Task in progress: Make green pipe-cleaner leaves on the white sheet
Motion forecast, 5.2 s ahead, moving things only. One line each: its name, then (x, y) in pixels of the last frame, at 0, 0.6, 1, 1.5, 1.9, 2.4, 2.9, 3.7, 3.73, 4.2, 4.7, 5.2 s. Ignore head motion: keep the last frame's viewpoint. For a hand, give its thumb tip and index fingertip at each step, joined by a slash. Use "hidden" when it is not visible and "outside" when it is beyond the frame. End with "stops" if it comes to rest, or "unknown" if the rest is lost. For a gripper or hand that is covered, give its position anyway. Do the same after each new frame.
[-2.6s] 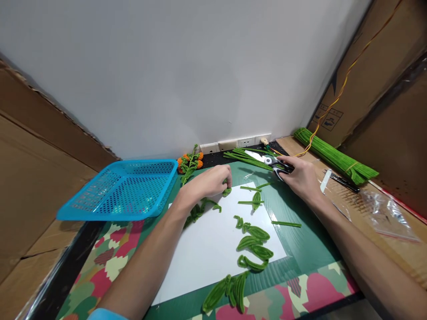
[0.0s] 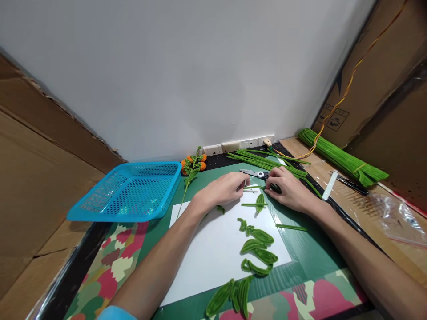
short green pipe-cleaner piece: (264, 188) (259, 187) (262, 182) (264, 175) (260, 176) (251, 186) (250, 186) (246, 194) (246, 194) (251, 197) (251, 185) (248, 196)
left hand: (240, 189)/(246, 190) (253, 186)/(255, 186) (265, 188)/(263, 192) (271, 180)/(264, 190) (260, 180)/(255, 193) (250, 188)/(248, 200) (250, 190)/(248, 202) (247, 189)/(243, 200) (247, 189)/(243, 200) (251, 192)/(250, 202) (250, 189)/(249, 192) (253, 193)/(247, 200)
right hand: (266, 189)/(267, 191) (265, 184)/(266, 188) (266, 181)/(265, 180) (265, 177)/(266, 165) (258, 180)/(257, 184) (251, 188)/(252, 193) (250, 185)/(252, 193) (249, 196)/(255, 207) (249, 196)/(256, 207) (248, 202)/(262, 213) (253, 188)/(260, 205) (251, 199)/(260, 214)

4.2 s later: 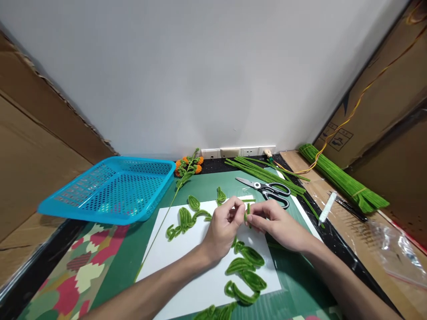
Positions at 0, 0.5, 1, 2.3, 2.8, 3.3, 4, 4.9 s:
short green pipe-cleaner piece: (247, 212) (248, 199) (245, 211) (244, 200) (245, 203) stops
left hand: (247, 205)/(245, 217) (246, 202)/(245, 205) (249, 208)/(242, 214) (244, 199)/(244, 201) (244, 199)/(245, 194) (245, 201)/(249, 211) (249, 206)/(249, 207) (248, 206)/(246, 213)
right hand: (243, 217)/(256, 231) (249, 202)/(255, 222) (246, 214)/(254, 232) (256, 204)/(247, 197) (254, 208)/(246, 206) (260, 209)/(246, 208) (256, 206)/(249, 208) (250, 208)/(247, 211)

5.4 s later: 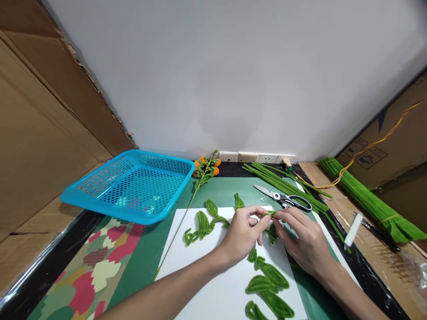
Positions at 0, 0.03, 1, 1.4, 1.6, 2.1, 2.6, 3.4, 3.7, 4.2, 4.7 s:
short green pipe-cleaner piece: (272, 214) (271, 214) (268, 216) (269, 214) (269, 215) (274, 223) (274, 221) (273, 223) (270, 216) (280, 224) (273, 221)
left hand: (274, 215)/(271, 220) (274, 216)/(271, 220) (273, 216)/(269, 223) (270, 215)/(267, 221) (273, 216)/(267, 223) (276, 222)/(270, 228) (279, 224)/(271, 227) (267, 227)/(266, 227) (268, 226)/(263, 225) (289, 221)/(278, 232) (286, 228)/(269, 233)
right hand: (277, 221)/(271, 220) (277, 221)/(271, 221) (273, 222)/(267, 221) (277, 219)/(270, 216) (279, 221)/(272, 216) (283, 224)/(274, 221) (286, 224)/(274, 222) (276, 222)/(270, 229) (271, 215)/(269, 225) (288, 227)/(279, 228) (279, 227)/(271, 233)

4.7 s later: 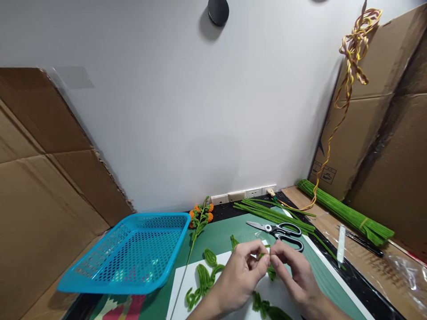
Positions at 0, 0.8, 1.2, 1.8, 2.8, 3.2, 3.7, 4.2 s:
left hand: (276, 258)/(266, 268) (270, 247)/(265, 259) (269, 249)/(263, 258) (266, 271)/(272, 275) (270, 251)/(264, 261) (258, 262)/(264, 271) (269, 251)/(268, 263) (264, 268)/(265, 273)
right hand: (274, 260)/(270, 268) (275, 256)/(271, 262) (273, 254)/(268, 263) (267, 253)/(272, 259) (268, 253)/(269, 265) (269, 248)/(268, 256) (266, 248)/(272, 264) (262, 246)/(266, 261)

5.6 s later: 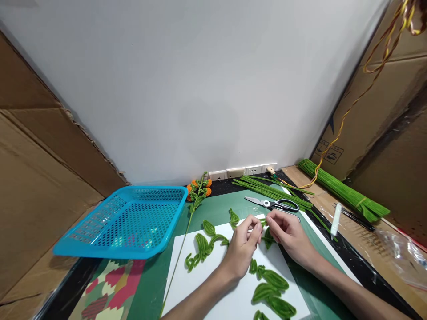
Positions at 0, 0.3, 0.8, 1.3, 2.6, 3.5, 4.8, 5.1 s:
left hand: (263, 223)/(261, 235) (263, 223)/(261, 235) (262, 223)/(260, 233) (263, 223)/(257, 236) (266, 223)/(262, 233) (265, 225)/(259, 237) (264, 229)/(259, 246) (263, 230)/(258, 246)
right hand: (266, 217)/(268, 230) (264, 228)/(261, 231) (264, 227)/(260, 233) (264, 227)/(262, 236) (265, 218)/(268, 229) (262, 223)/(262, 235) (264, 231)/(263, 239) (264, 231)/(262, 238)

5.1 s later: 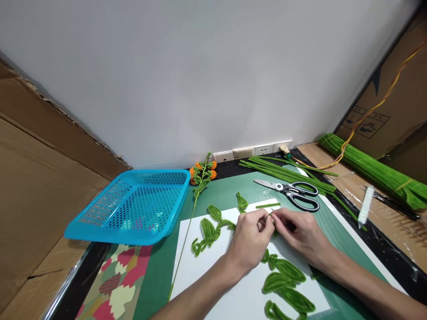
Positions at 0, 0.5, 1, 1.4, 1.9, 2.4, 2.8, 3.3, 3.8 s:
left hand: (273, 217)/(267, 233) (268, 208)/(265, 219) (275, 215)/(271, 225) (272, 212)/(266, 222) (276, 217)/(271, 226) (277, 219)/(272, 227) (275, 214)/(273, 223) (264, 205)/(264, 222) (264, 205)/(263, 223)
right hand: (274, 218)/(271, 225) (272, 217)/(270, 222) (274, 213)/(273, 220) (272, 213)/(272, 220) (274, 216)/(275, 225) (276, 217)/(276, 225) (279, 213)/(272, 212) (280, 214)/(267, 206) (277, 214)/(268, 213)

